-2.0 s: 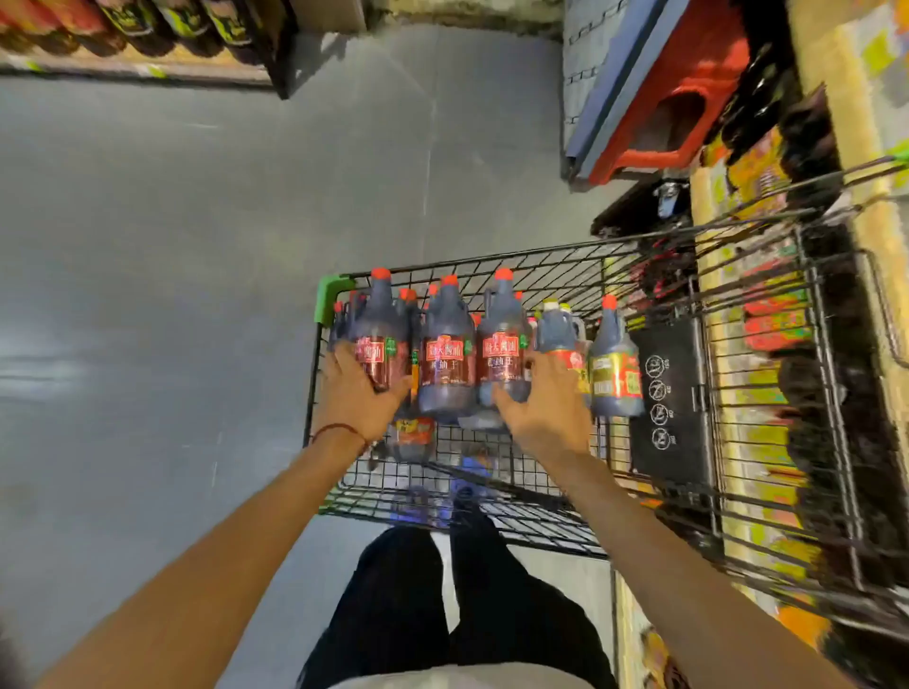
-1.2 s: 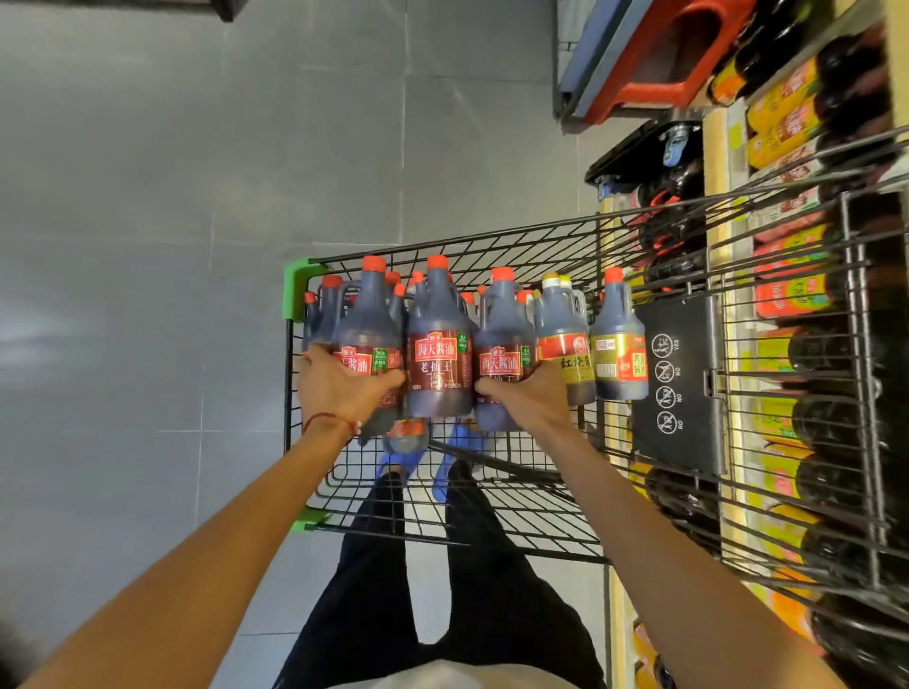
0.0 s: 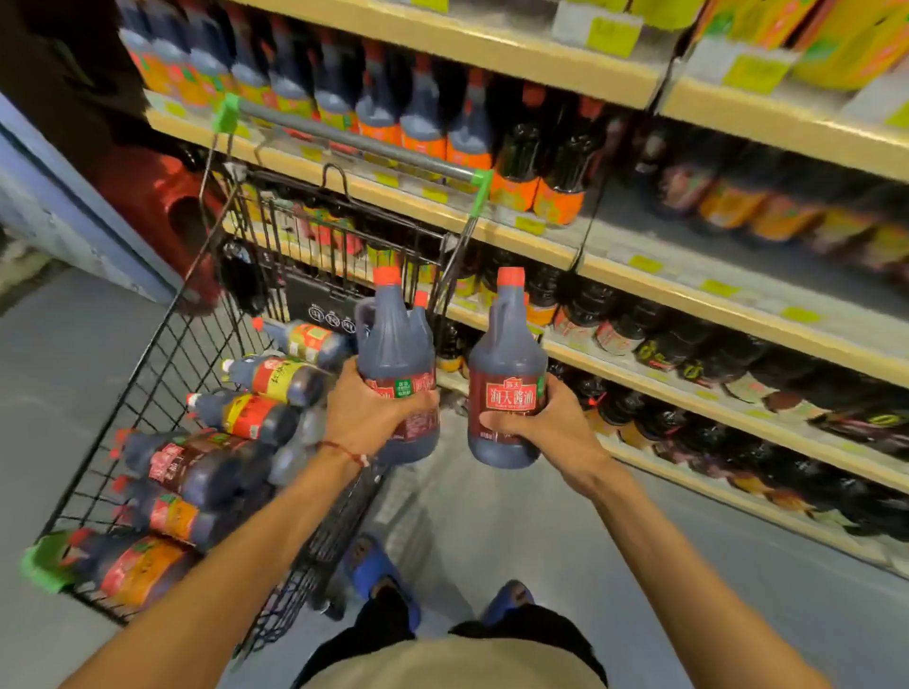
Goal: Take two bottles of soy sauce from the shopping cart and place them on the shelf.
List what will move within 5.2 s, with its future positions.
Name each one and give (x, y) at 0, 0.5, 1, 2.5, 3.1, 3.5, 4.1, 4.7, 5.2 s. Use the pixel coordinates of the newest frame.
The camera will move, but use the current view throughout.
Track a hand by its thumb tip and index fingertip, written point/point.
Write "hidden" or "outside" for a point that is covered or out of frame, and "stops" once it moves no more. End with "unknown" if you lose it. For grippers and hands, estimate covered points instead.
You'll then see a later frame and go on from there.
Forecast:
soy sauce bottle with dark red label: (398, 376) (582, 346) (618, 245) (671, 165) (687, 156) (687, 156) (687, 156) hidden hidden
soy sauce bottle with dark red label: (507, 379) (665, 362) (683, 299) (717, 226) (712, 228) (689, 227) (660, 202) (645, 192) (635, 193)
left hand: (435, 399)/(401, 363) (586, 376)/(537, 341) (613, 300)/(578, 268) (670, 201)/(637, 161) (625, 226)/(625, 188) (653, 274)/(657, 217) (638, 232)/(632, 181) (625, 217)/(621, 183) (616, 219)/(608, 194)
right hand: (486, 426)/(507, 379) (623, 404)/(660, 350) (639, 332)/(684, 300) (664, 245)/(734, 216) (661, 251)/(726, 219) (655, 264)/(689, 225) (648, 231)/(678, 192) (641, 211)/(654, 204) (639, 235)/(654, 210)

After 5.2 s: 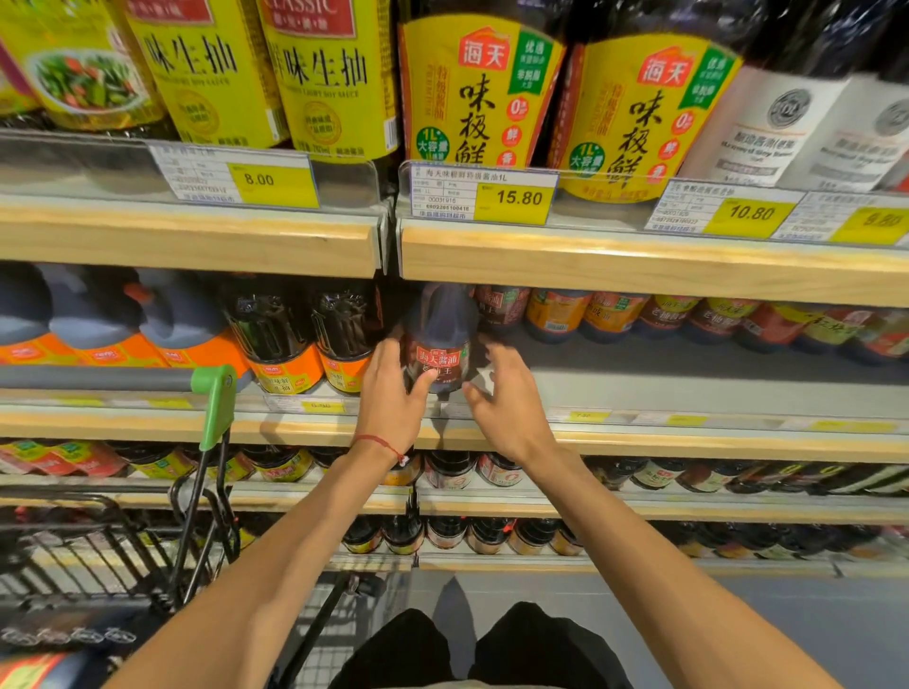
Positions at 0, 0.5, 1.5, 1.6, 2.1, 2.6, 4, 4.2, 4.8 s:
left hand: (432, 371)/(410, 340) (386, 429)/(365, 392) outside outside outside outside outside outside outside
right hand: (465, 387)/(472, 348) (438, 435)/(459, 397) outside outside outside outside outside outside outside

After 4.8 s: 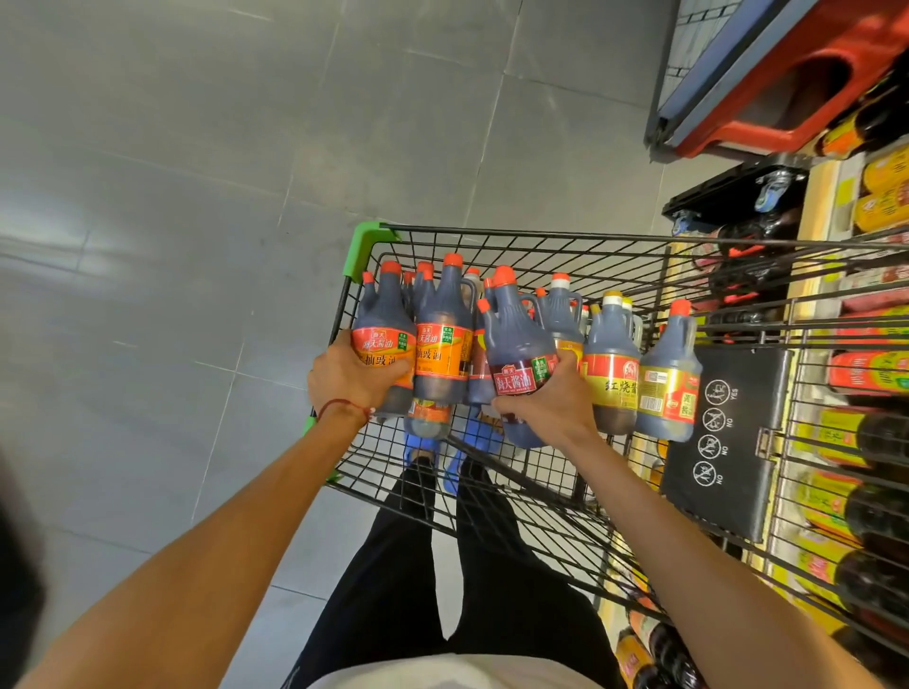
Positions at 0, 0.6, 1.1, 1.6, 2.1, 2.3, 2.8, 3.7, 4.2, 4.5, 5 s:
soy sauce bottle with dark red label: (521, 364) (535, 376) (533, 474) outside outside outside outside outside outside outside outside
soy sauce bottle with orange label: (384, 342) (410, 331) (443, 358) (596, 599) outside outside outside outside outside outside outside
left hand: (409, 357)/(362, 340) (431, 369)/(386, 314) (447, 423)/(434, 344) outside/(621, 585) outside outside outside outside outside outside outside
right hand: (492, 407)/(541, 359) (489, 413)/(553, 368) (474, 486)/(563, 477) outside outside outside outside outside outside outside outside

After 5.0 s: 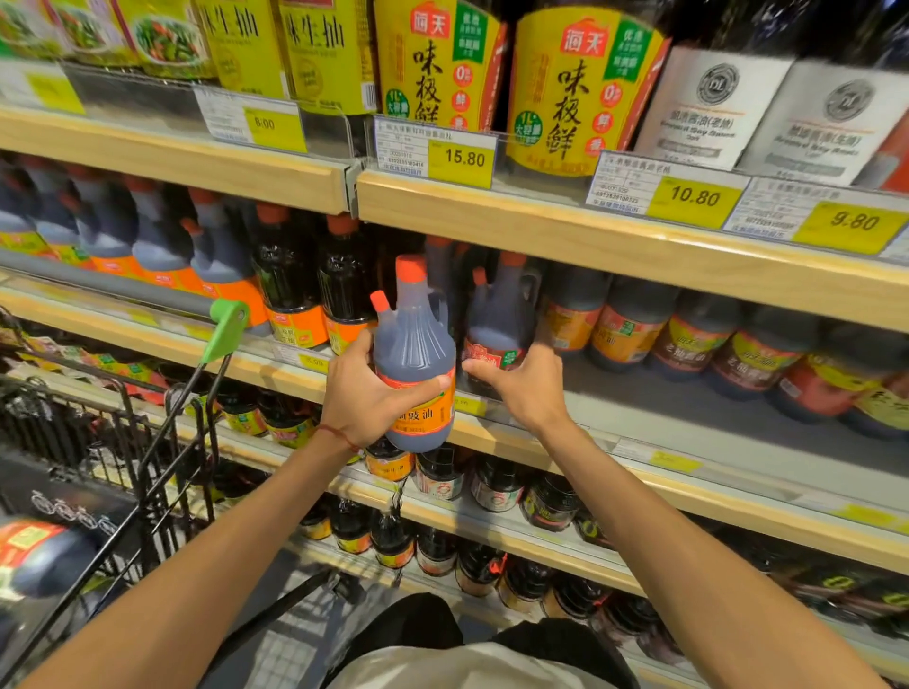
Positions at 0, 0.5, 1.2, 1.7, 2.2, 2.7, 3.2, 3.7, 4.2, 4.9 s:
soy sauce bottle with orange label: (415, 364) (454, 389) (627, 453) (641, 412) (606, 365) (578, 349) (580, 353) (580, 353) (580, 353) hidden
left hand: (443, 379)/(406, 331) (490, 414)/(446, 356) (615, 503)/(601, 430) (628, 454)/(609, 371) (594, 396)/(579, 344) (571, 367)/(558, 336) (562, 381)/(540, 358) (498, 473)/(449, 427) outside outside
right hand: (467, 362)/(495, 368) (473, 464)/(495, 383) (634, 539)/(630, 445) (627, 463)/(655, 392) (597, 405)/(624, 377) (570, 392)/(589, 382) (608, 412)/(616, 389) (547, 488)/(551, 441) outside outside

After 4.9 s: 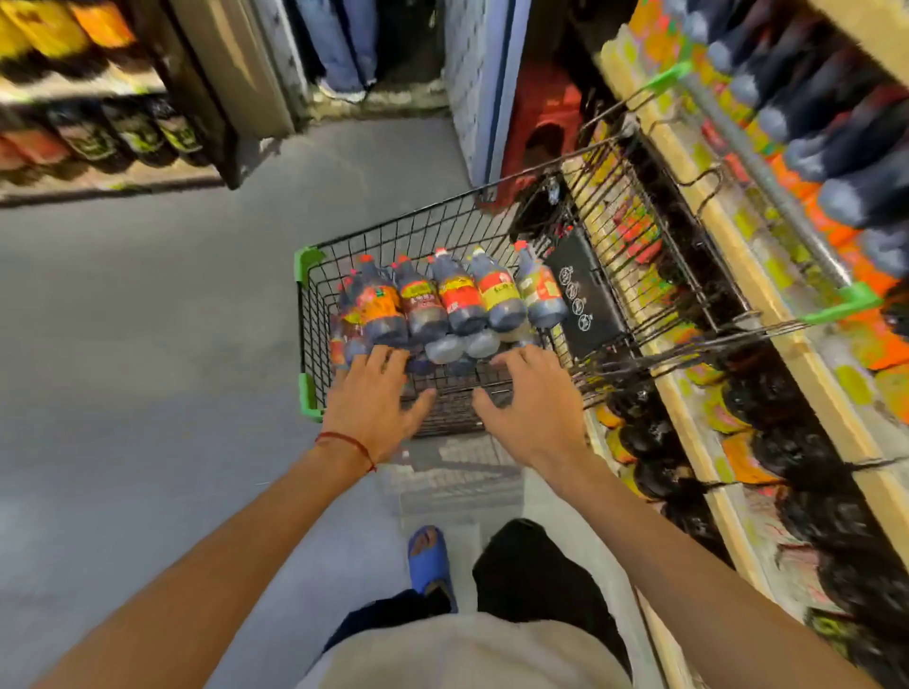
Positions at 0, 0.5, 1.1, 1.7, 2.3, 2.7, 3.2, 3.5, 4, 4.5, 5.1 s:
soy sauce bottle with orange label: (378, 304) (378, 304) (378, 301) (351, 307) (347, 309) (345, 309) (382, 263) (454, 274) (583, 365) (715, 588) outside
soy sauce bottle with yellow and maroon label: (419, 300) (419, 300) (419, 300) (414, 303) (405, 309) (410, 310) (458, 296) (540, 313) (681, 465) outside outside
left hand: (428, 386)/(400, 362) (393, 299)/(369, 291) (405, 293)/(355, 309) (373, 307)/(334, 309) (367, 307)/(332, 308) (365, 308)/(334, 314) (408, 273)/(378, 269) (478, 298)/(445, 269) (589, 415)/(583, 352) (699, 662)/(725, 548) outside
right hand: (476, 388)/(496, 367) (445, 284)/(455, 273) (420, 295)/(431, 286) (394, 315)/(431, 294) (381, 327)/(421, 297) (389, 323)/(421, 305) (425, 313)/(468, 294) (499, 338)/(547, 312) (607, 461)/(694, 474) outside outside

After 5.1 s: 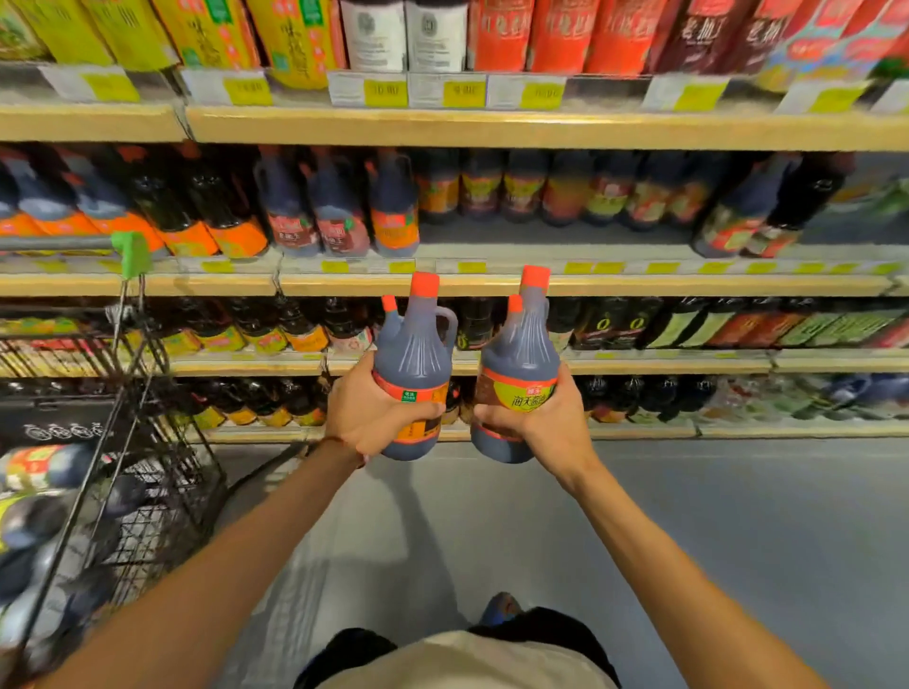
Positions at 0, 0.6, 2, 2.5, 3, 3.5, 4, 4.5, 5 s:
soy sauce bottle with orange label: (415, 376) (452, 288) (454, 206) stops
soy sauce bottle with yellow and maroon label: (518, 375) (525, 279) (530, 210) (527, 217) (529, 221) (531, 245) (523, 217) (510, 205) (497, 206)
left hand: (444, 404)/(402, 356) (477, 306)/(446, 288) (479, 225)/(440, 200) (475, 226)/(431, 210) (458, 252)/(455, 212) (525, 272)/(502, 220) (496, 246)/(496, 194) (485, 226)/(484, 214) (491, 231)/(481, 221)
right hand: (478, 415)/(525, 362) (497, 313)/(535, 276) (497, 237)/(547, 195) (495, 244)/(541, 201) (495, 248)/(540, 209) (527, 278)/(541, 240) (527, 243)/(541, 205) (502, 229)/(522, 233) (515, 235)/(519, 230)

